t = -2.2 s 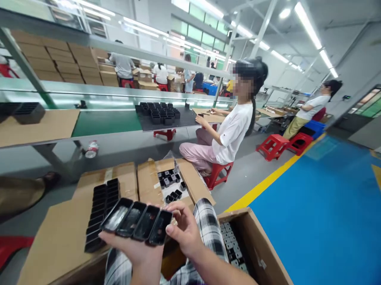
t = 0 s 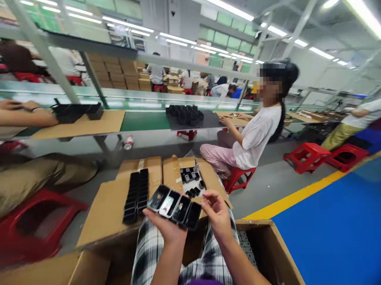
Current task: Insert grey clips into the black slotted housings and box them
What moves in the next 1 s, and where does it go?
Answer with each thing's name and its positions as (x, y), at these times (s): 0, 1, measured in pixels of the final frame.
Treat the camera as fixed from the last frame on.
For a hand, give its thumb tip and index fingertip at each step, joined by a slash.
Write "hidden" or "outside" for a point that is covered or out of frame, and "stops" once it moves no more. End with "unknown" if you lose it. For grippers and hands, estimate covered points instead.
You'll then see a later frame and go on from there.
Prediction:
left hand: (141, 209)/(168, 190) (135, 219)/(169, 192)

